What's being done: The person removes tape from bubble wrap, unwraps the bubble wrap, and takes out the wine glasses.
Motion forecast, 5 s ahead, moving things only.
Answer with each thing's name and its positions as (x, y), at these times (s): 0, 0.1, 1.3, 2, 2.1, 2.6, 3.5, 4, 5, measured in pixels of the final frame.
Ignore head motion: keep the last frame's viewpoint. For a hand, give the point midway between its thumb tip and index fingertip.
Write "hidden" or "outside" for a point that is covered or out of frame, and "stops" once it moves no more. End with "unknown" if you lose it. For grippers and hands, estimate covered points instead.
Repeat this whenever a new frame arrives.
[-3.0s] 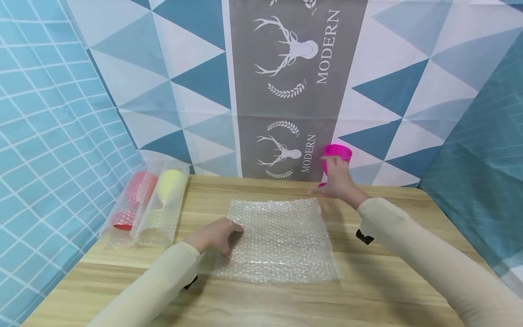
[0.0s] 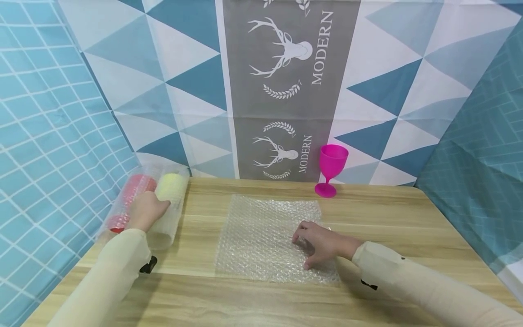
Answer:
yellow plastic wine glass: (168, 194) (168, 194) (219, 201) (225, 218) (226, 217) (235, 216) (246, 218) (247, 219) (253, 220)
clear bubble wrap sheet: (165, 208) (165, 208) (213, 219) (221, 238) (221, 237) (232, 236) (244, 239) (245, 240) (251, 241)
left hand: (157, 206) (157, 206) (201, 220) (214, 238) (213, 237) (224, 233) (234, 232) (238, 233) (246, 237)
right hand: (295, 257) (295, 257) (295, 257) (294, 258) (294, 258) (294, 258) (294, 257) (287, 240) (262, 213)

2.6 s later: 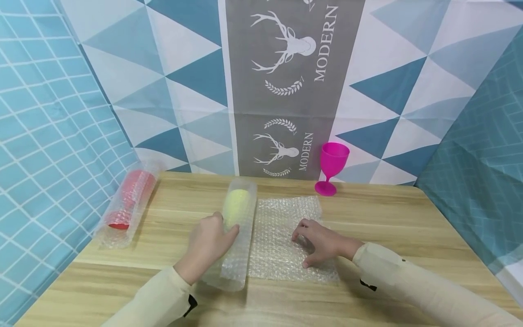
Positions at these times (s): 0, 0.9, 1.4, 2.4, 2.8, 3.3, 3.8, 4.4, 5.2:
yellow plastic wine glass: (236, 213) (247, 215) (248, 216) stops
clear bubble wrap sheet: (233, 233) (245, 237) (246, 238) (252, 239) stops
left hand: (225, 230) (235, 229) (239, 231) (247, 235) stops
right hand: (295, 256) (294, 255) (288, 238) (263, 210) (264, 210) (259, 212) stops

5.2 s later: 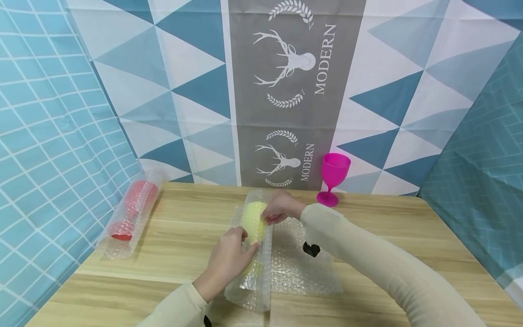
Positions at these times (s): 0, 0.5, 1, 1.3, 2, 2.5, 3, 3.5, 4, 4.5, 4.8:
yellow plastic wine glass: (254, 227) (256, 226) (254, 227) (254, 227) (254, 227) (257, 228) (262, 229) (263, 228) stops
clear bubble wrap sheet: (253, 249) (254, 248) (253, 249) (253, 249) (253, 250) (255, 252) (261, 253) (264, 253) stops
left hand: (248, 245) (249, 244) (249, 245) (248, 245) (249, 247) (250, 248) (254, 246) (260, 242) stops
right hand: (259, 220) (261, 220) (257, 221) (258, 221) (265, 218) (267, 220) (268, 218) (271, 216) (270, 216) (271, 214) (276, 212)

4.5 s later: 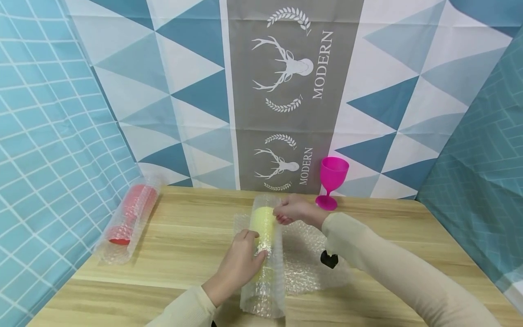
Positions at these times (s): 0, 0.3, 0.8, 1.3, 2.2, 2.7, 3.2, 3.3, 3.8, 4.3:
clear bubble wrap sheet: (264, 255) (265, 255) (271, 256) (276, 257) stops
right hand: (270, 217) (274, 215) (296, 221) (308, 229) (311, 236) (310, 230) (308, 226) (308, 227) (298, 228) (299, 249)

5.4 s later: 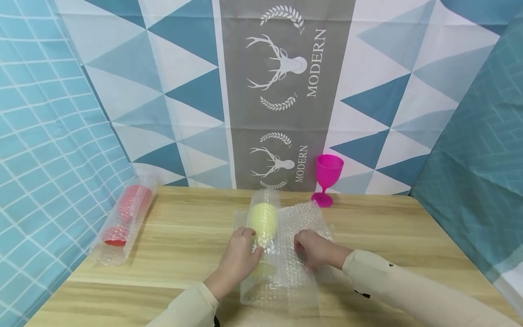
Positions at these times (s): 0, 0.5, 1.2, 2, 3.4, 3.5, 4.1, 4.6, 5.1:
yellow plastic wine glass: (263, 225) (270, 223) (280, 222) (277, 216) (272, 220) (274, 220) (270, 220) (260, 220) (265, 223)
clear bubble wrap sheet: (275, 253) (276, 252) (278, 252) (276, 250) (273, 254) (272, 254) (269, 253) (262, 252) (257, 253)
left hand: (254, 245) (253, 243) (255, 242) (254, 240) (266, 242) (266, 242) (249, 241) (232, 240) (215, 238)

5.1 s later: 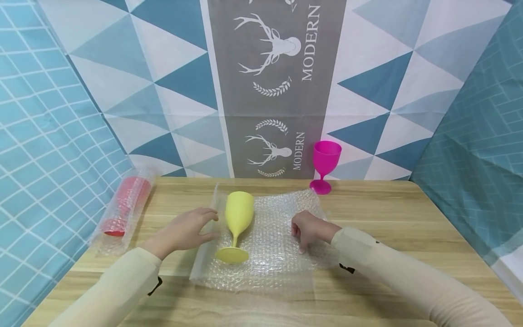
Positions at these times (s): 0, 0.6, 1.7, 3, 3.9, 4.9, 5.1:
left hand: (210, 229) (194, 240) (204, 244) stops
right hand: (294, 246) (294, 246) (292, 245) (292, 246) (293, 244) (287, 214) (284, 207)

